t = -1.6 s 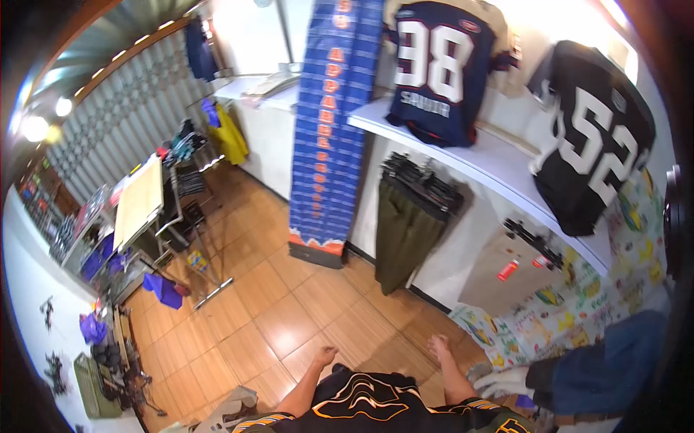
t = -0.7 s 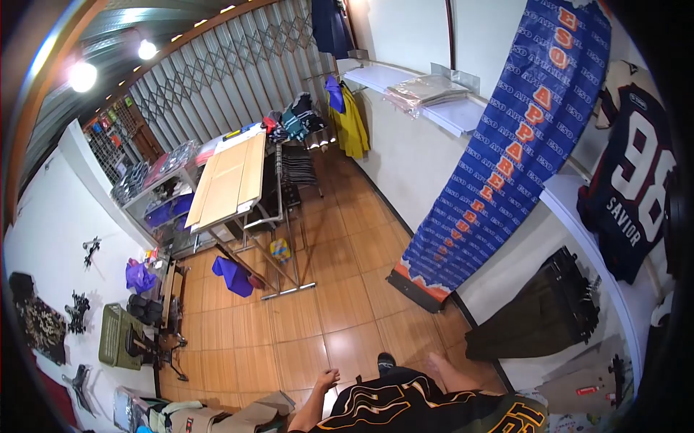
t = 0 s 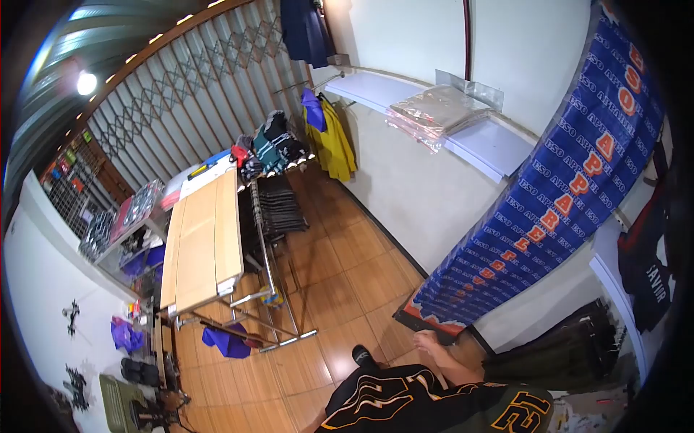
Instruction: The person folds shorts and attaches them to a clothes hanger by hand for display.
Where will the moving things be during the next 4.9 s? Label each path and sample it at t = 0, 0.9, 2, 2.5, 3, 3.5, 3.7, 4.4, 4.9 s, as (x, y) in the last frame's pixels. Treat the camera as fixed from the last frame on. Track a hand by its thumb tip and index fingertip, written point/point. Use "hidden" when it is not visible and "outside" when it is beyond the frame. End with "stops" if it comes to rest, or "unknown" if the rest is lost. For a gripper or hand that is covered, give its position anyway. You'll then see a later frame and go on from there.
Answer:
khaki shorts with red tags: (439, 107) (439, 107) (435, 117) (391, 124) (272, 202) (215, 289) (208, 288) (194, 255) (193, 242)
clear plastic garment bag: (438, 108) (438, 108) (434, 121) (392, 129) (274, 206) (217, 292) (211, 290) (195, 256) (193, 244)
left hand: (326, 377)/(329, 381) (383, 139)/(383, 136) (397, 117)/(396, 119) (355, 129)/(356, 126) (242, 227)/(241, 226) (198, 319)/(199, 322) (194, 318)/(194, 322) (182, 284)/(178, 286) (179, 267)/(176, 269)
right hand: (416, 335)/(413, 335) (447, 152)/(450, 148) (451, 130)/(458, 127) (414, 137)/(418, 127) (305, 205)/(300, 191) (241, 280)/(231, 270) (232, 280)/(224, 270) (215, 259)/(221, 248) (209, 247)/(217, 237)

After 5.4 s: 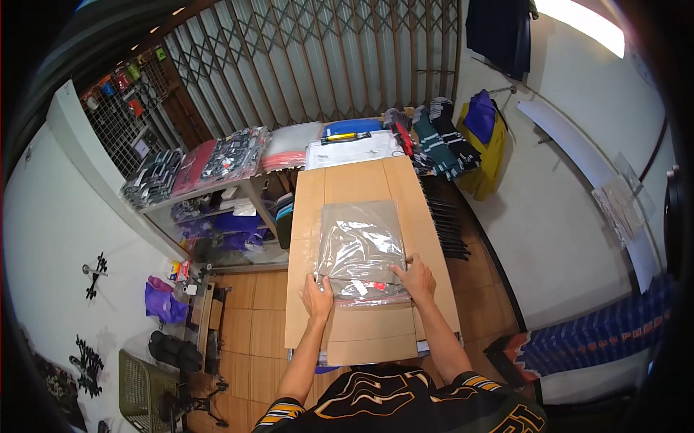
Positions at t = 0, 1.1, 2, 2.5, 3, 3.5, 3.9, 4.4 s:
left hand: (326, 278)/(317, 277) (401, 304)/(400, 295) (394, 298)/(391, 296) (395, 300)/(394, 296) (396, 299)/(396, 291) (396, 298)/(395, 291) (399, 302)/(402, 295) (401, 298)/(400, 295)
right hand: (394, 267)/(409, 262) (409, 296)/(423, 290) (404, 301)/(416, 292) (405, 302)/(413, 291) (404, 302)/(415, 290) (406, 300)/(417, 290) (408, 299)/(419, 290) (407, 297)/(405, 304)

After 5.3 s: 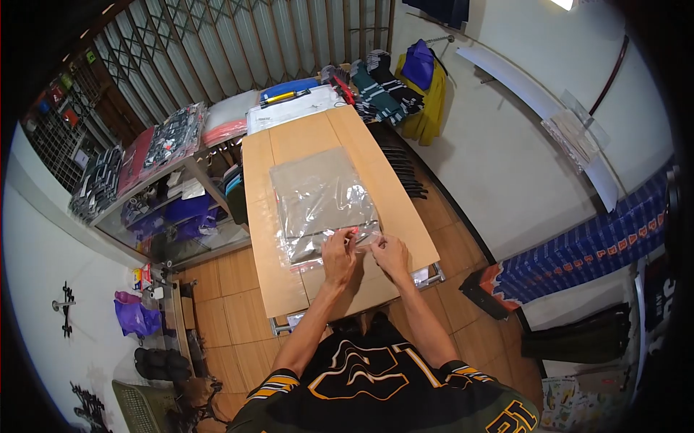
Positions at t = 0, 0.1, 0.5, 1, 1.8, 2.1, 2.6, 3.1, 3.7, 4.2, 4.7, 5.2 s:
khaki shorts with red tags: (322, 204) (322, 204) (322, 204) (322, 204) (322, 204) (322, 204) (322, 204) (325, 201) (328, 210) (339, 245) stops
clear plastic garment bag: (323, 207) (324, 206) (325, 205) (328, 204) (328, 206) (328, 205) (335, 204) (331, 200) (323, 209) (323, 217) (320, 215) (303, 137)
left hand: (355, 241)/(352, 232) (355, 249)/(354, 239) (343, 238)/(338, 230) (325, 250)/(322, 244) (306, 260)/(301, 256) (287, 259)/(285, 257) (302, 257)/(299, 252) (305, 208)/(297, 202) (302, 183)/(279, 175) (301, 186)/(280, 179) (271, 171)/(266, 175) (243, 71)/(244, 76)
right hand: (373, 244)/(377, 245) (372, 244)/(376, 245) (372, 246)/(375, 247) (371, 245)/(375, 248) (370, 244)/(374, 249) (371, 245)/(374, 250) (372, 248)/(376, 253) (340, 255)/(338, 247) (346, 262)/(346, 256) (358, 302)/(358, 296) stops

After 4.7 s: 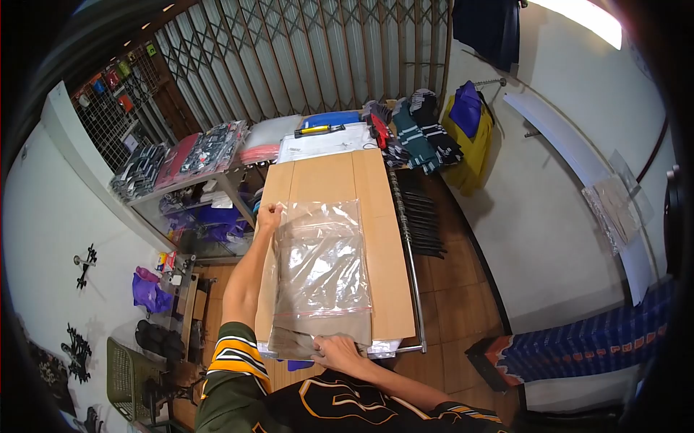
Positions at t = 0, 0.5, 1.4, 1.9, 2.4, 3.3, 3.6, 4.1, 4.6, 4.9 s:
clear plastic garment bag: (321, 258) (299, 186) (168, 377) (139, 376) (141, 318) (182, 220) (196, 189) (230, 138) (266, 119) (271, 128)
left hand: (281, 206)/(277, 209) (245, 116)/(248, 120) (98, 349)/(103, 346) (102, 367)/(105, 366) (108, 307)/(113, 307) (164, 195)/(168, 195) (184, 166)/(189, 167) (221, 112)/(225, 114) (253, 94)/(256, 96) (259, 107)/(261, 109)
right hand: (314, 356)/(320, 347) (316, 355)/(320, 347) (193, 365)/(195, 353) (155, 341)/(158, 342) (158, 278)/(159, 284) (203, 195)/(204, 198) (213, 172)/(216, 174) (250, 111)/(252, 113) (287, 84)/(293, 81) (264, 128)/(270, 121)

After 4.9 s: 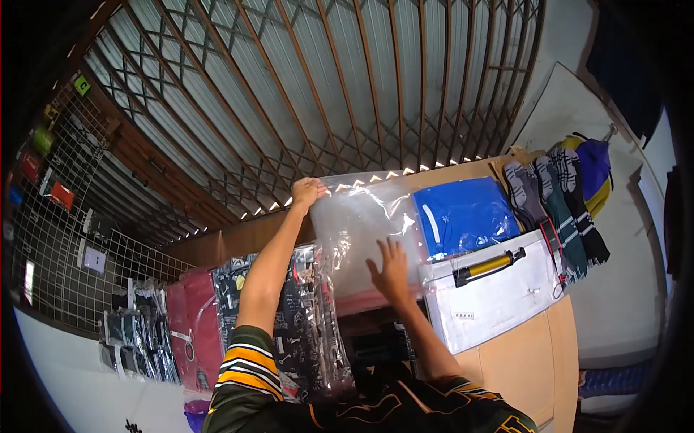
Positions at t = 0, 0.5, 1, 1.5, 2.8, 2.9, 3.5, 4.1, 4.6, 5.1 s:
clear plastic garment bag: (369, 238) (367, 239) (367, 242) (366, 247) (375, 267) stops
left hand: (318, 178)/(321, 181) (360, 271)/(361, 260) (367, 330)/(369, 298) (364, 331)/(368, 290) outside outside outside outside outside outside
right hand: (371, 259)/(382, 240) (365, 269)/(369, 256) (379, 277)/(388, 263) (396, 292)/(401, 279) outside outside outside unknown

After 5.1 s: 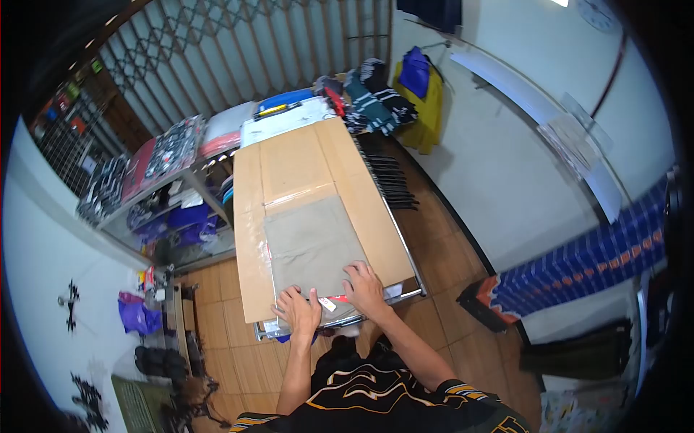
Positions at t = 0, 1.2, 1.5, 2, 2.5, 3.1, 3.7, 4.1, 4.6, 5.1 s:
khaki shorts with red tags: (314, 255) (307, 253) (305, 239) (310, 224) (306, 216) (314, 247) stops
left hand: (314, 293)/(298, 291) (320, 284)/(292, 275) (298, 247)/(276, 238) (294, 216)/(283, 208) (279, 211)/(272, 197) (297, 310)/(304, 302) (329, 299)/(309, 281) (329, 314)/(311, 297) (269, 408)/(266, 401) outside
right hand: (347, 283)/(347, 271) (328, 239)/(328, 226) (327, 251)/(335, 231) (318, 260)/(321, 241) (314, 249)/(322, 229) (394, 248)/(390, 251) (333, 292)/(335, 267) (335, 291)/(336, 268) (257, 379)/(248, 368) (215, 414)/(210, 409)

